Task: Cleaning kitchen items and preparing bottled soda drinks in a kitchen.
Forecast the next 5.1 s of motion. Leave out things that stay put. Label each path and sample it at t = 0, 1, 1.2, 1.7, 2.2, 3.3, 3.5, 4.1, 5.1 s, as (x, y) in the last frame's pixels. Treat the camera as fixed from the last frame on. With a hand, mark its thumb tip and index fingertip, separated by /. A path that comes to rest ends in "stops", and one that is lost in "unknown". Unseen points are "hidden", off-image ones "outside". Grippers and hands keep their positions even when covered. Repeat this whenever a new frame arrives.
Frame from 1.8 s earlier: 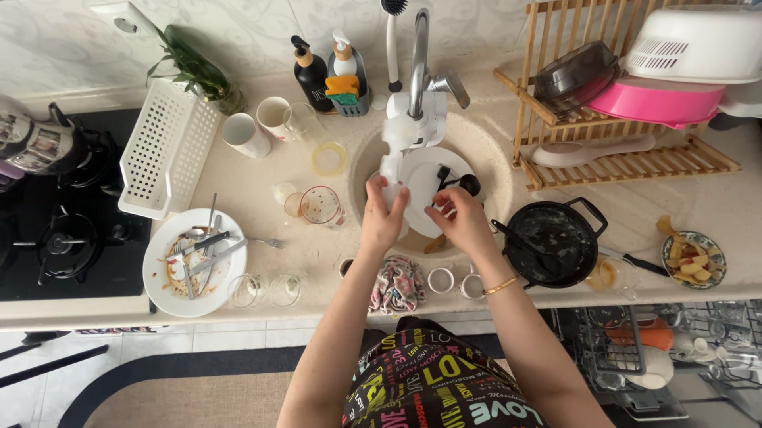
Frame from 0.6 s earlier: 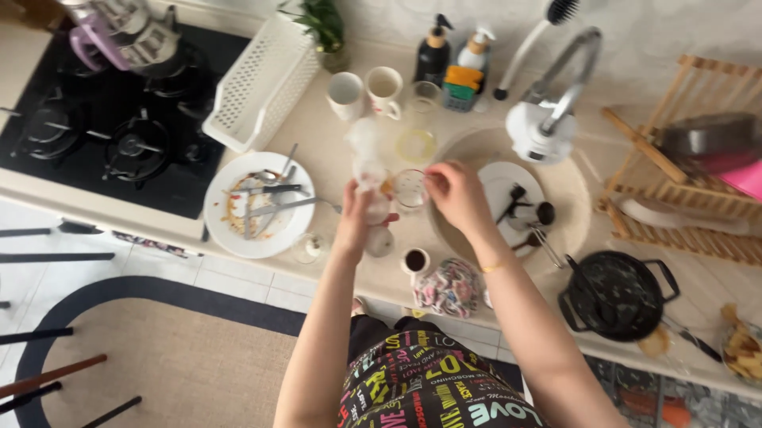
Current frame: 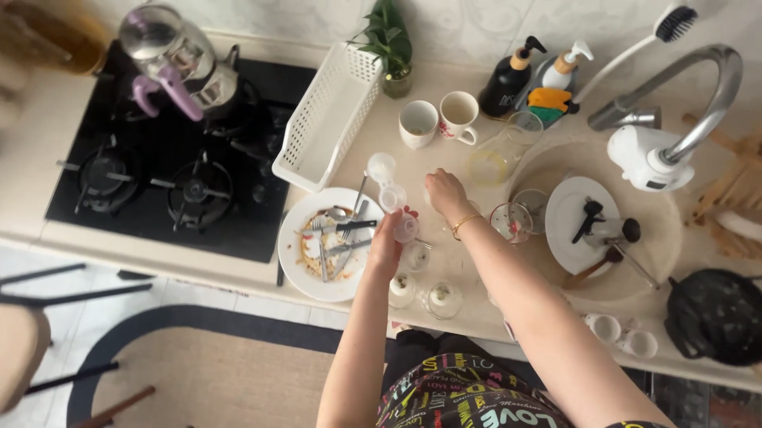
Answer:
strip of translucent plastic pots: (399, 212) (485, 216) (520, 225) (618, 247) (648, 258) (634, 259) (618, 260) (608, 243) (652, 288)
small translucent plastic lid: (431, 197) (534, 213) (604, 221) (685, 234) (706, 252) (652, 248) (635, 243) (620, 232) hidden
left hand: (396, 213)/(408, 209) (503, 209)/(502, 210) (538, 212)/(535, 210) (594, 218)/(606, 225) (604, 226)/(627, 230) (659, 258)/(644, 253) (630, 248)/(622, 251) (617, 236)/(601, 232) (677, 272)/(666, 255)
right hand: (432, 185)/(431, 187) (534, 226)/(536, 205) (594, 232)/(600, 213) (657, 253)/(668, 219) (678, 267)/(698, 236) (673, 244)/(635, 229) (616, 241)/(606, 236) (633, 250)/(602, 241) (649, 312)/(651, 297)

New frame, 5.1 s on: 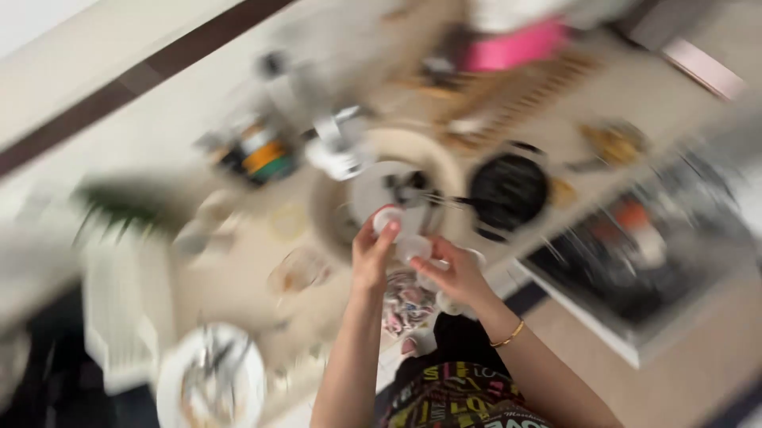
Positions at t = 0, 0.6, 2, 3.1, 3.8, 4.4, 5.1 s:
strip of translucent plastic pots: (405, 240) outside hidden hidden hidden hidden hidden
left hand: (397, 223)/(396, 208) (722, 383)/(727, 355) unknown
right hand: (416, 260)/(420, 242) outside unknown

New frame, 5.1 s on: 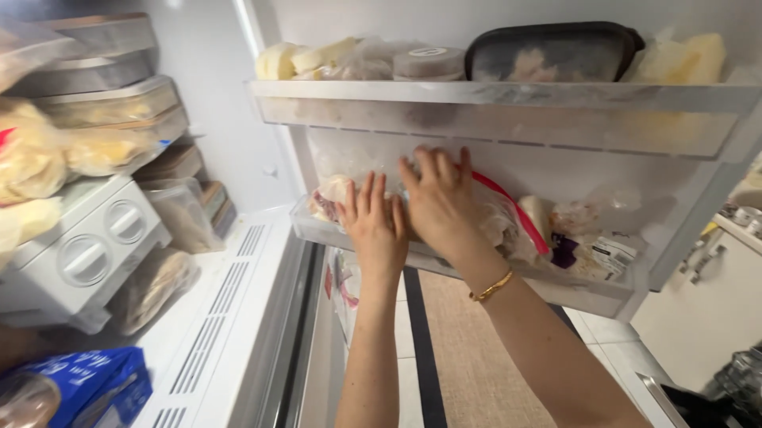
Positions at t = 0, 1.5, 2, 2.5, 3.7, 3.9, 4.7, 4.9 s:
white freezer door with magnets: (500, 149) (433, 192) (351, 240) (303, 219) (222, 267) stops
white fridge door with shelves: (327, 333) (327, 333) (327, 333) (327, 333) (443, 269) (455, 256) (454, 235) (457, 200)
left hand: (396, 199)/(382, 176) (572, 317)/(561, 296) (476, 347)/(434, 351) (402, 388)/(359, 416) (505, 316)/(508, 312) (531, 301)/(532, 301) (482, 281)/(481, 281) (454, 280)/(451, 279)
right hand: (409, 191)/(403, 155) (551, 283)/(550, 277) (462, 349)/(461, 333) (433, 363)/(424, 357) (529, 283)/(528, 272) (561, 248)/(561, 241) (571, 175)/(570, 166) (551, 201)/(548, 195)

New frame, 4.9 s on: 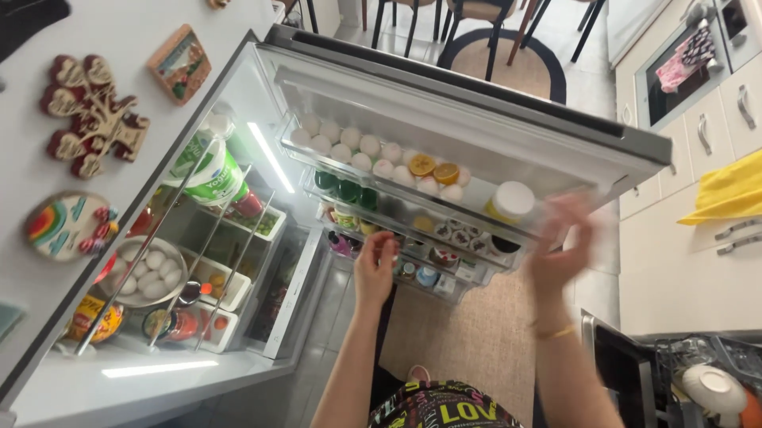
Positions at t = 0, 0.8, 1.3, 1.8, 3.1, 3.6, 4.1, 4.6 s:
white fridge door with shelves: (452, 160) (452, 160) (452, 160) (452, 160) (452, 160) (452, 160) (452, 160) (400, 122)
green soda bottle: hidden (395, 185) (371, 215) (363, 221) (398, 213) (401, 216) (405, 215) (413, 223)
green soda bottle: hidden (360, 146) (360, 146) (385, 168) (417, 181) (421, 187) (428, 191) (433, 205)
lemon half: (421, 165) (421, 165) (421, 165) (421, 165) (421, 165) (459, 128) (485, 122) (471, 159)
metal bottle cap: hidden hidden (361, 201) (345, 213) (391, 199) (394, 205) (399, 204) (405, 212)
left hand: (390, 241)/(392, 236) (374, 202)/(373, 195) (379, 221)/(369, 197) (371, 208)/(366, 212) (415, 198)/(412, 186) (419, 201)/(415, 191) (423, 202)/(418, 191) (431, 211)/(424, 200)
right hand: (554, 216)/(558, 203) (388, 194)/(395, 175) (367, 217)/(371, 190) (398, 163)/(404, 158) (412, 218)/(415, 183) (454, 149)/(464, 115) (472, 147)/(486, 119) (459, 177)/(479, 134)

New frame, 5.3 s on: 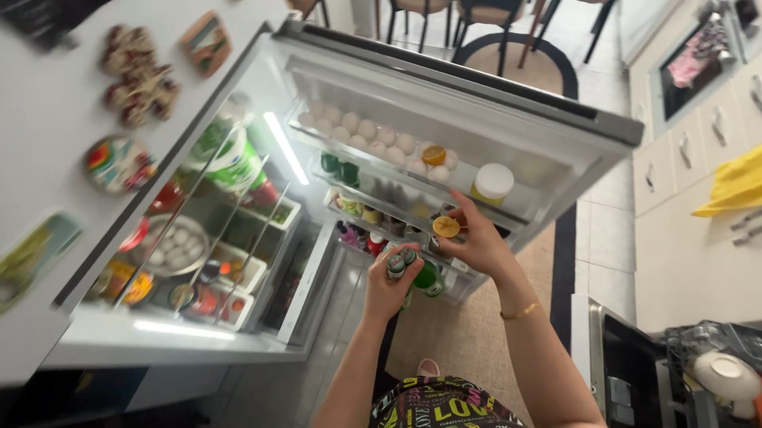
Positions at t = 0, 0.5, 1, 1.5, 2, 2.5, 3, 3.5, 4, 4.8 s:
white fridge door with shelves: (441, 155) (441, 155) (368, 166) (212, 218) outside outside outside outside hidden hidden
green soda bottle: (405, 273) (366, 326) (306, 346) (230, 406) (164, 387) (142, 361) (225, 342) (420, 285) (549, 192) outside
green soda bottle: (424, 272) (371, 329) (305, 346) (225, 413) (160, 392) (137, 358) (223, 333) (437, 288) (574, 185) outside
lemon half: (446, 226) (317, 316) (227, 360) outside outside outside (91, 332) (405, 233) (591, 87) outside
yellow-green bottle opener magnet: (33, 256) (33, 256) (33, 256) (33, 256) (33, 256) outside (240, 254) (491, 252) (632, 177) outside
metal bottle cap: (395, 264) (364, 322) (301, 343) (224, 402) (158, 380) (138, 357) (223, 339) (417, 280) (548, 181) outside
left hand: (421, 260)/(415, 248) (376, 332)/(360, 303) (308, 347)/(290, 330) (222, 416)/(203, 402) (134, 391)/(125, 380) (114, 352)/(105, 345) (204, 340)/(197, 319) (437, 286)/(436, 266) (585, 165)/(591, 147) outside
right hand: (441, 244)/(453, 191) (342, 310)/(330, 269) (282, 321)/(271, 286) (201, 340)/(182, 325) (41, 283)/(26, 271) (45, 289)/(8, 273) (250, 259)/(260, 250) (476, 257)/(488, 254) (612, 179)/(626, 175) outside

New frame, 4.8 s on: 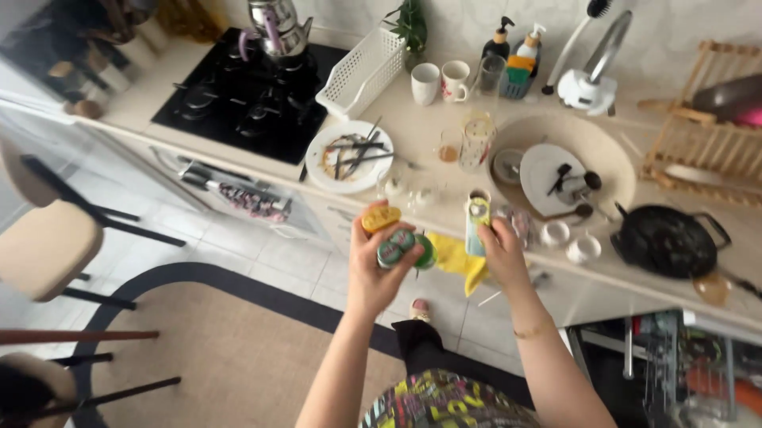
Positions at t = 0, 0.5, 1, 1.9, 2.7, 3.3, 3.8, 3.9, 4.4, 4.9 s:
green soda bottle: (395, 254) (427, 141) (441, 145) (439, 150) (439, 150) (437, 144) (437, 134) (437, 132) (437, 120) (430, 107)
green soda bottle: (416, 247) (438, 126) (451, 132) (464, 129) stops
lemon half: (380, 219) (422, 72) (437, 86) (418, 127) (430, 189) (425, 160) (425, 160) (425, 160) (425, 160) hidden
yellow-green bottle opener magnet: (477, 226) (457, 192) (458, 170) (465, 165) (463, 149) (440, 109) (448, 114) (450, 115) (459, 121) hidden
metal bottle cap: (389, 252) (427, 135) (443, 139) (441, 138) (441, 138) hidden hidden hidden hidden (430, 159)
left hand: (420, 250)/(408, 228) (446, 116)/(439, 98) (456, 120)/(451, 109) (416, 154)/(426, 150) (421, 201)/(424, 201) (448, 145)/(448, 132) (448, 153)/(446, 146) (449, 153)/(446, 147) (448, 144)/(447, 125) (428, 145)/(432, 150)
right hand: (481, 227)/(476, 223) (462, 195)/(463, 190) (462, 180)/(467, 175) (463, 177)/(471, 178) (456, 176)/(465, 157) (431, 114)/(443, 107) (433, 119)/(441, 118) (433, 120)/(442, 120) (453, 112)/(460, 119) (433, 116)/(447, 115)

